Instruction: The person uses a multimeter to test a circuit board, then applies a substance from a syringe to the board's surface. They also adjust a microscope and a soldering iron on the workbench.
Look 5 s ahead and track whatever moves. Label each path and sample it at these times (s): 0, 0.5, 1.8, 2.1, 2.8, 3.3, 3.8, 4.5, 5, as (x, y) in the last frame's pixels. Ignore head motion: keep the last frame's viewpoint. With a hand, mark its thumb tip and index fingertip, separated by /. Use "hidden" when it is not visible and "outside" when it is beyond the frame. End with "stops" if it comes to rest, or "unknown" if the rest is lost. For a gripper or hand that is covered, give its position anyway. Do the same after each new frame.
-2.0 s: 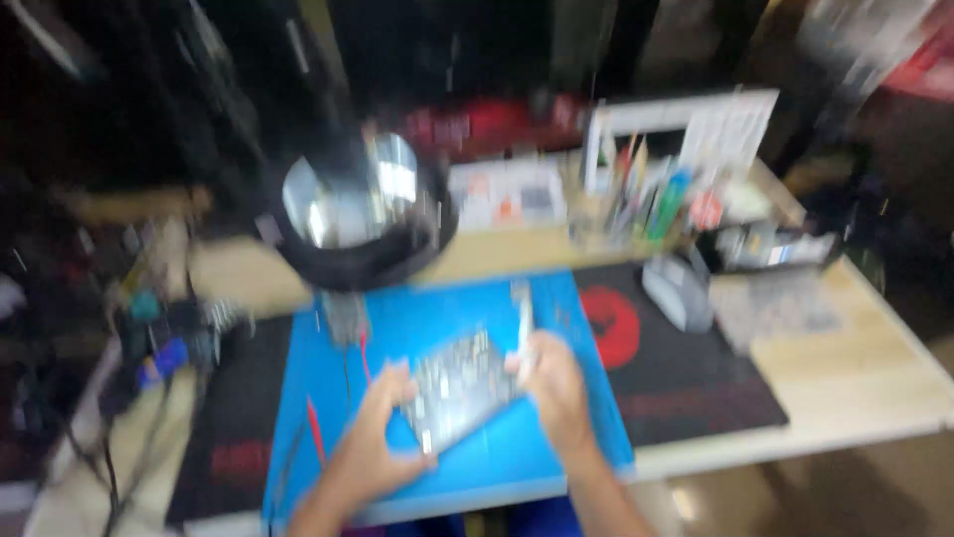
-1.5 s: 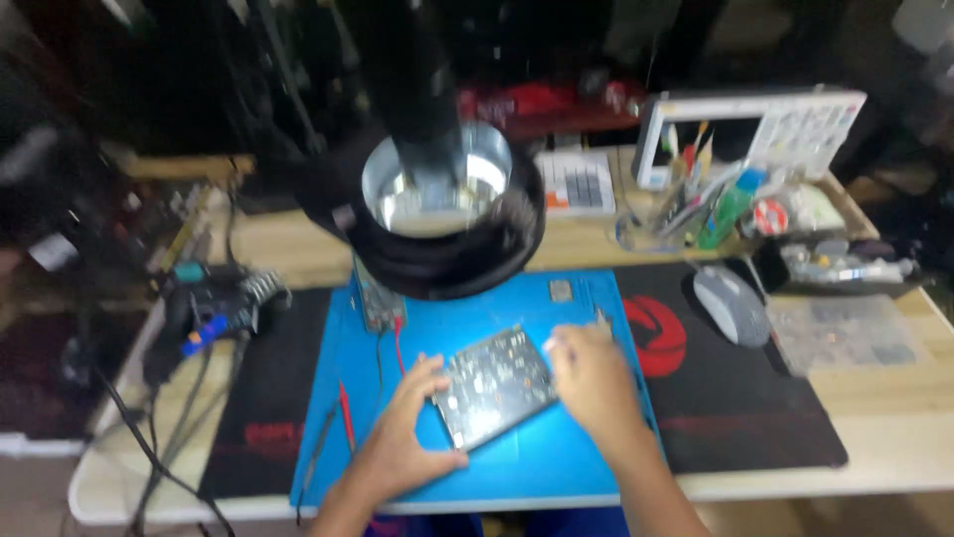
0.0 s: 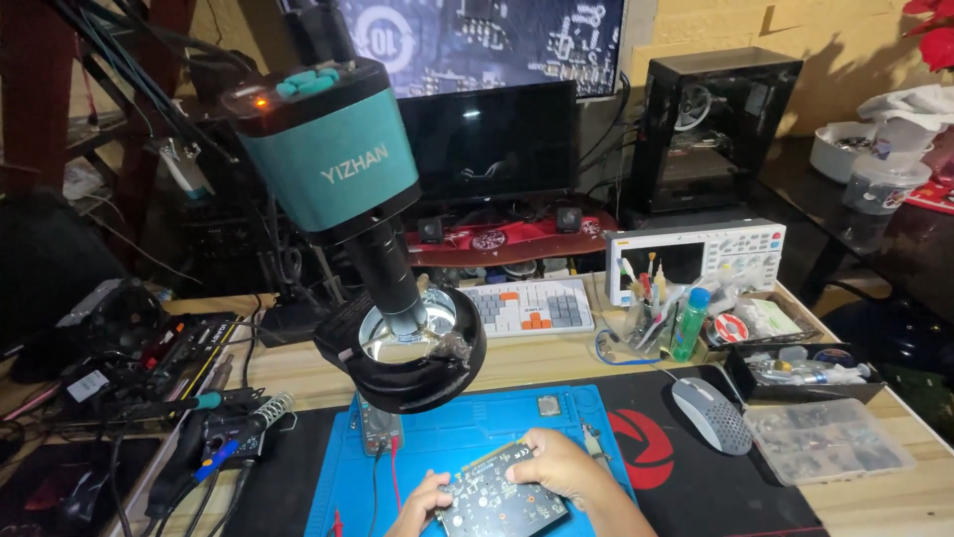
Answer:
dark circuit board: (499, 495) (517, 485) (494, 476) (493, 476) (500, 472) (501, 472) (502, 474) (516, 483) (516, 482)
left hand: outside/(458, 502) outside/(475, 481) outside/(461, 470) outside/(461, 473) (471, 527)/(464, 489) (468, 528)/(475, 487) (471, 535)/(471, 499) outside/(472, 512) outside/(484, 505)
right hand: (505, 472)/(527, 439) (524, 458)/(539, 429) (506, 448)/(526, 420) (504, 450)/(526, 421) (512, 443)/(536, 416) (511, 446)/(535, 416) (513, 447)/(535, 417) (524, 454)/(542, 423) (524, 452)/(542, 423)

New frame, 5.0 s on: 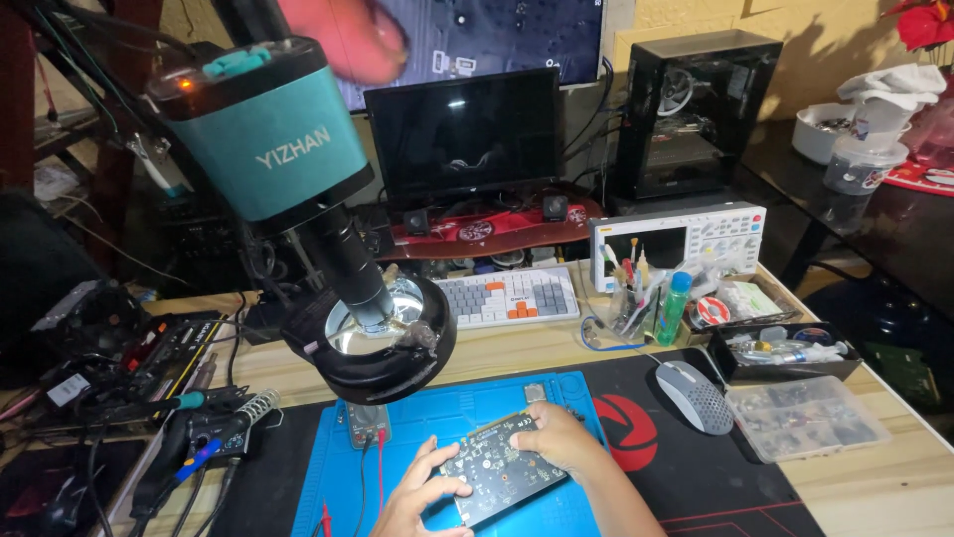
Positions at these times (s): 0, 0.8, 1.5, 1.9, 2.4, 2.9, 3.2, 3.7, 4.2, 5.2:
dark circuit board: (504, 468) (495, 466) (479, 475) (490, 477) (490, 481) (496, 479) (498, 476) (498, 474) (488, 473) (452, 492)
left hand: (474, 529)/(472, 492) outside/(460, 494) outside/(441, 499) outside/(449, 505) outside/(437, 515) outside/(449, 511) outside/(447, 509) outside/(447, 509) outside/(447, 507) (262, 329)/(249, 311)
right hand: (511, 439)/(530, 409) (503, 445)/(518, 421) (498, 451)/(505, 435) (500, 452)/(513, 433) (499, 447)/(501, 436) (506, 450)/(527, 416) (509, 446)/(524, 417) (511, 446)/(509, 433) (526, 437)/(541, 408) (653, 402)/(644, 400)

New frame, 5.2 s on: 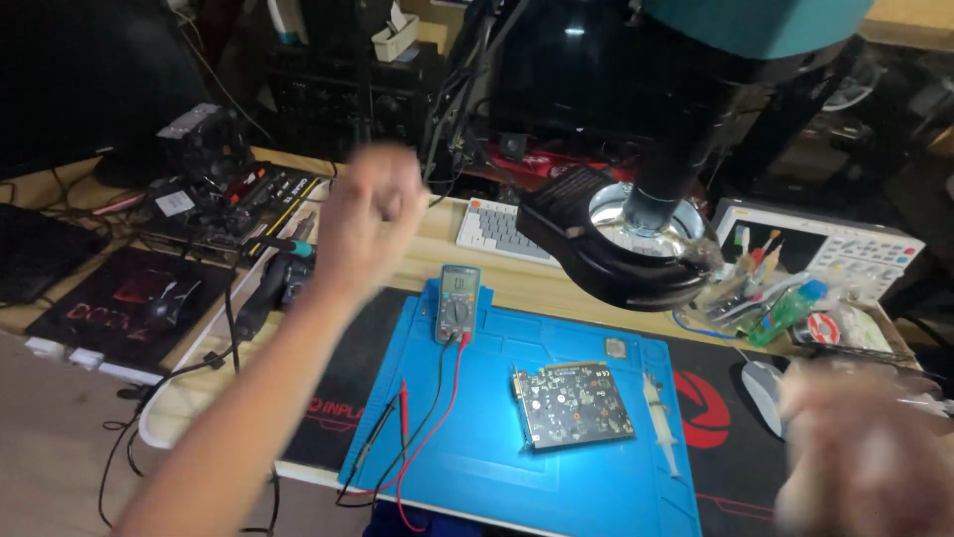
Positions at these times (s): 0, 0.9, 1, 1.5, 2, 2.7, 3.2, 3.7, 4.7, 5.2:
teal microscope with ring light: (693, 104) (695, 106) (695, 104) (670, 143) (658, 185) (670, 208) (690, 172) (688, 178) (684, 168) (664, 192)
left hand: (425, 200)/(418, 177) (506, 70)/(483, 45) (507, 69)/(485, 52) (491, 77)/(473, 31) (480, 76)/(489, 75) (494, 99)/(492, 78) (507, 93)/(475, 107) (497, 109)/(484, 80) (640, 32)/(654, 117) (654, 105)/(641, 121)
right hand: (803, 395)/(783, 391) (680, 125)/(693, 36) (684, 120)/(686, 63) (646, 151)/(675, 78) (626, 201)/(647, 143) (649, 220)/(660, 169) (659, 179)/(650, 134) (657, 192)/(671, 134) (706, 137)/(761, 51) unknown

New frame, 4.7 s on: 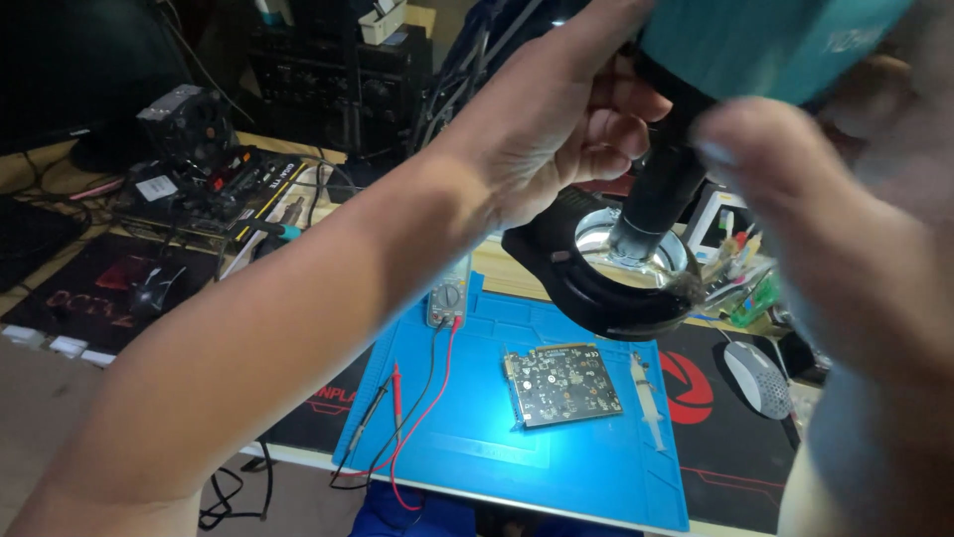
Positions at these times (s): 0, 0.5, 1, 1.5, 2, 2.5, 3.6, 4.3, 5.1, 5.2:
dark circuit board: (563, 385) (563, 385) (563, 385) (559, 388) (561, 396) (560, 398) (557, 394) (565, 409) stops
teal microscope with ring light: (693, 127) (669, 157) (680, 156) stops
left hand: outside/(657, 84) (657, 73)/(644, 89) (355, 313)/(402, 318) (532, 462)/(504, 345) (530, 453)/(513, 340) (528, 452)/(521, 359) (527, 437)/(530, 389) (539, 435)/(536, 403) (553, 444)/(534, 402) (555, 453)/(539, 392)

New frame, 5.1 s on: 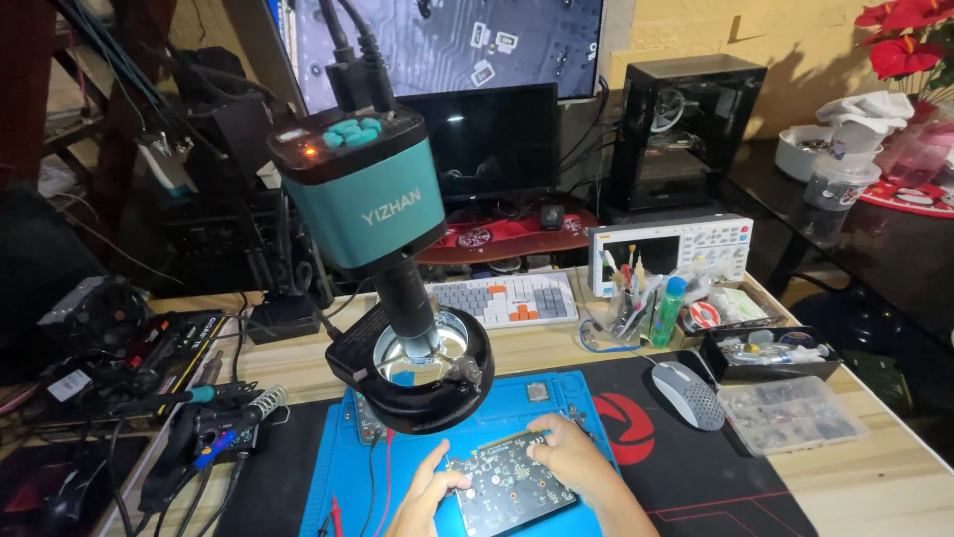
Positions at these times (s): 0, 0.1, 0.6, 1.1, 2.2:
left hand: (499, 531)/(477, 490) outside/(480, 477) (315, 477)/(332, 441) (412, 329)/(402, 282) (416, 328)/(399, 286)

